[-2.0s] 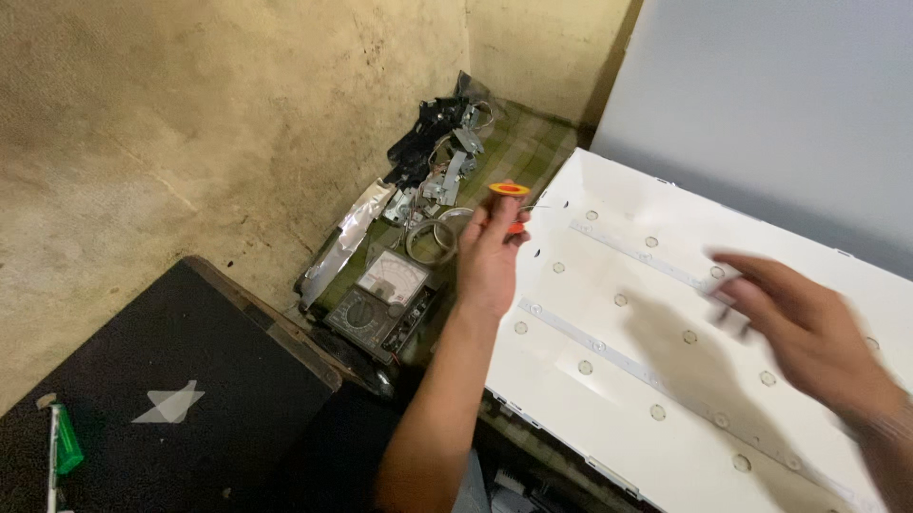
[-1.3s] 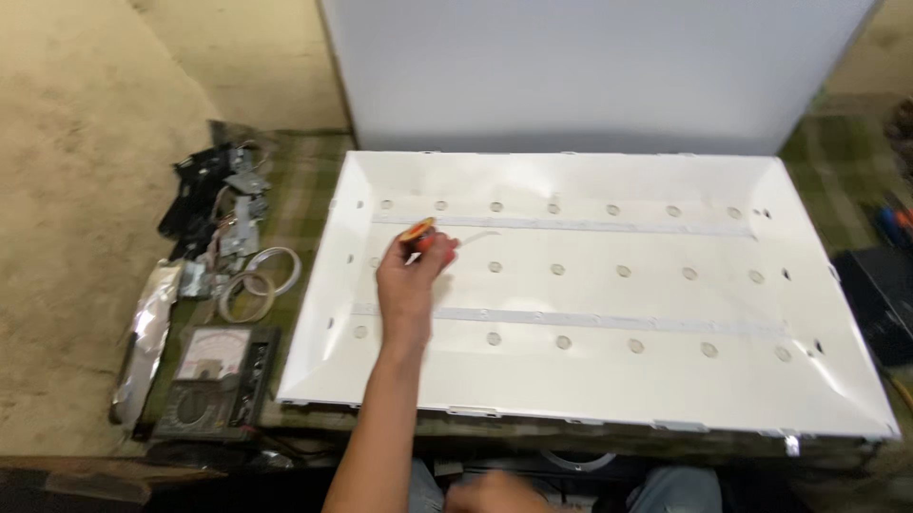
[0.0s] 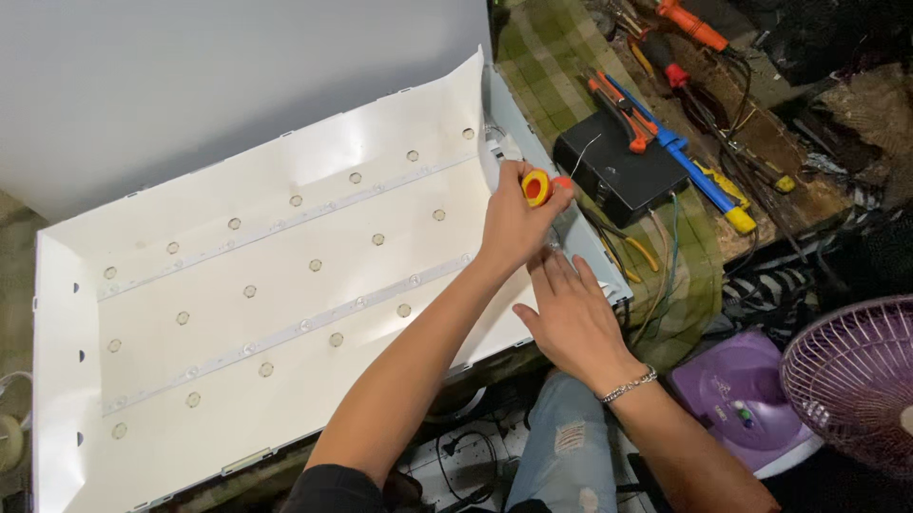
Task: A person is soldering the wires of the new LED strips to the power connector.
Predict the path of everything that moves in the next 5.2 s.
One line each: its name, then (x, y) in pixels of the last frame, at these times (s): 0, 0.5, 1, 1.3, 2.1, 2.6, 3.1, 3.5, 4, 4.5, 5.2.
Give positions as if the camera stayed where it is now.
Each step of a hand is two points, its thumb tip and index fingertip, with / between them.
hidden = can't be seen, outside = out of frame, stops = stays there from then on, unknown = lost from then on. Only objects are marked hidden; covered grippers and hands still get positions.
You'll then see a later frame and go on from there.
red and yellow solder spool: (541, 188) (517, 214) (520, 215) (520, 222) hidden hidden hidden hidden hidden hidden hidden
orange-handled soldering iron: (682, 19) (682, 19) outside outside (700, 293) (721, 338) (650, 309) (636, 303) stops
white reflector sheet: (292, 285) (290, 263) (288, 254) (284, 261) (287, 279) stops
left hand: (572, 190)/(535, 175) (519, 208)/(523, 203) (531, 213)/(536, 219) (530, 223)/(534, 231) (537, 226)/(534, 231) (535, 230)/(532, 233) (529, 238)/(524, 246) stops
right hand: (512, 304)/(532, 260) (712, 33)/(674, 50) outside/(691, 10) (797, 29)/(778, 15) (664, 316)/(684, 302) (698, 357)/(708, 347) (673, 330)/(664, 307) (663, 322)/(652, 301) stops

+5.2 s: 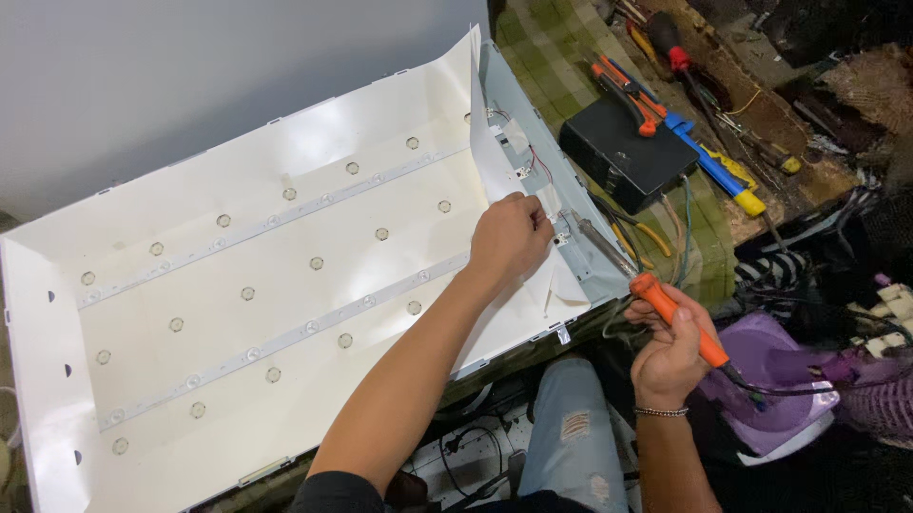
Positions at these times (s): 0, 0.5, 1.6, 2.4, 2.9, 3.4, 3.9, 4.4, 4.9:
orange-handled soldering iron: (651, 291) (649, 290) (646, 289) (696, 225) outside outside hidden hidden hidden
left hand: (542, 223)/(537, 232) (542, 223)/(538, 232) (548, 220)/(542, 228) (537, 201)/(535, 212) (523, 198)/(523, 208) (523, 197)/(523, 210) (523, 199)/(520, 210) stops
right hand: (682, 309)/(665, 290) (680, 309)/(665, 289) (677, 308)/(660, 287) (689, 266)/(698, 234) outside outside (575, 189)/(570, 192) (568, 213)/(566, 207) (599, 206)/(595, 183)

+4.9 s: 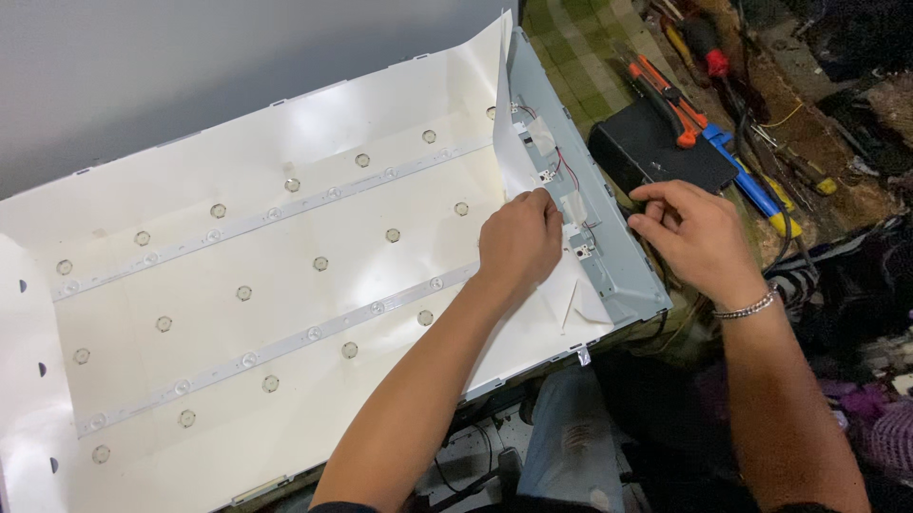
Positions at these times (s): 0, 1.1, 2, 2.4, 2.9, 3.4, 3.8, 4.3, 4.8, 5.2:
orange-handled soldering iron: hidden hidden hidden (896, 78) (702, 303) (686, 315) (683, 313) (680, 313) (695, 321) (702, 272)
white reflector sheet: (290, 275) (309, 272) (306, 269) (311, 275) (316, 277) (310, 277) (308, 278) (305, 278) (309, 280) (313, 287)
left hand: (549, 213)/(547, 223) (586, 231)/(579, 227) (568, 226)/(575, 223) (570, 226)/(577, 225) (579, 226)/(578, 235) (578, 229)/(577, 236) (577, 230)/(576, 236) (575, 230)/(575, 235) (576, 225)/(574, 235) (563, 226)/(559, 229)
right hand: (634, 222)/(632, 197) (602, 212)/(602, 216) unknown

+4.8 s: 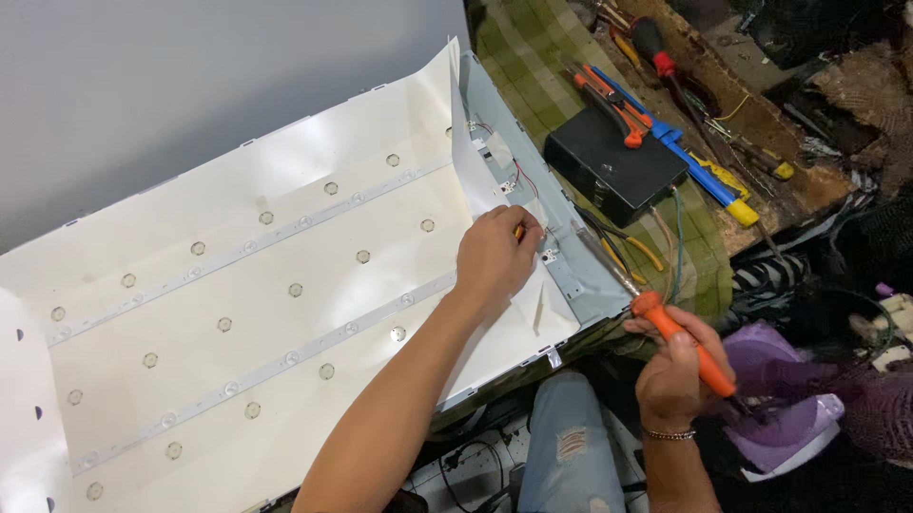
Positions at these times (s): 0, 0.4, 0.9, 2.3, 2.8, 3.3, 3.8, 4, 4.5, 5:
red and yellow solder spool: (519, 232) hidden hidden (370, 258) stops
orange-handled soldering iron: (655, 311) (643, 261) (602, 277) (612, 285) (612, 286) (615, 292) (690, 336) (673, 339) (692, 335) (689, 343)
left hand: (531, 228)/(531, 238) (516, 230)/(514, 234) (439, 209)/(412, 187) (536, 225)/(536, 215) (537, 221)/(537, 215) (545, 227)/(536, 228) (536, 223)/(535, 234) (539, 226)/(534, 231) (547, 241)/(538, 224) (528, 263)/(527, 227)
right hand: (675, 337)/(671, 311) (630, 304)/(631, 275) (575, 323)/(587, 292) (581, 328)/(601, 302) (583, 329)/(601, 302) (584, 338)/(602, 308) (714, 388)/(712, 341) (702, 373)/(693, 338) (720, 375)/(713, 335) (713, 385)/(709, 347)

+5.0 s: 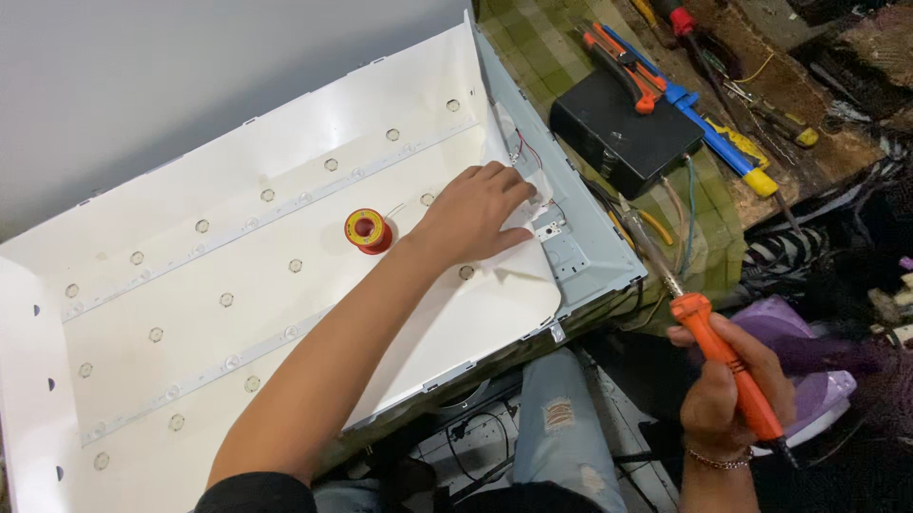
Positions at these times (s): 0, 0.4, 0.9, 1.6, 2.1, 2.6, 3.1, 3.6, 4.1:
orange-handled soldering iron: (696, 316) (692, 319) (685, 320) (702, 327) (688, 329) (670, 328) (624, 310) (604, 292) (601, 290)
left hand: (530, 235)/(530, 198) (507, 252)/(522, 226) (578, 219)/(510, 228) (537, 210)/(532, 206) (533, 196)/(525, 198) (533, 193)/(541, 206) (531, 195)/(537, 208) (544, 195)/(541, 201) (542, 196)/(542, 201)
right hand: (719, 360)/(717, 321) (719, 363)/(715, 321) (711, 364)/(707, 320) (728, 375)/(721, 327) (717, 375)/(709, 331) (693, 367)/(691, 328) (644, 344)/(640, 309) (611, 317)/(608, 287) (608, 312)/(603, 286)

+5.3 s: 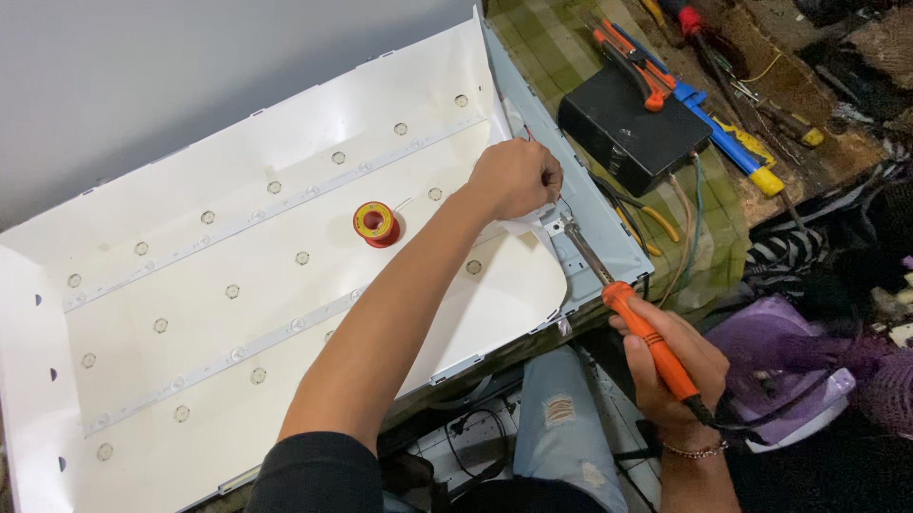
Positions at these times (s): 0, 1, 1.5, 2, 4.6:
orange-handled soldering iron: (623, 302) (667, 320) (680, 318) outside hidden
left hand: (536, 190)/(547, 203) (535, 190)/(541, 203) (529, 211)/(535, 211) (545, 227)/(541, 234) (538, 244)/(538, 241)
right hand: (635, 334)/(631, 302) (686, 357)/(681, 323) (697, 358)/(696, 317) outside (831, 422)/(838, 425)

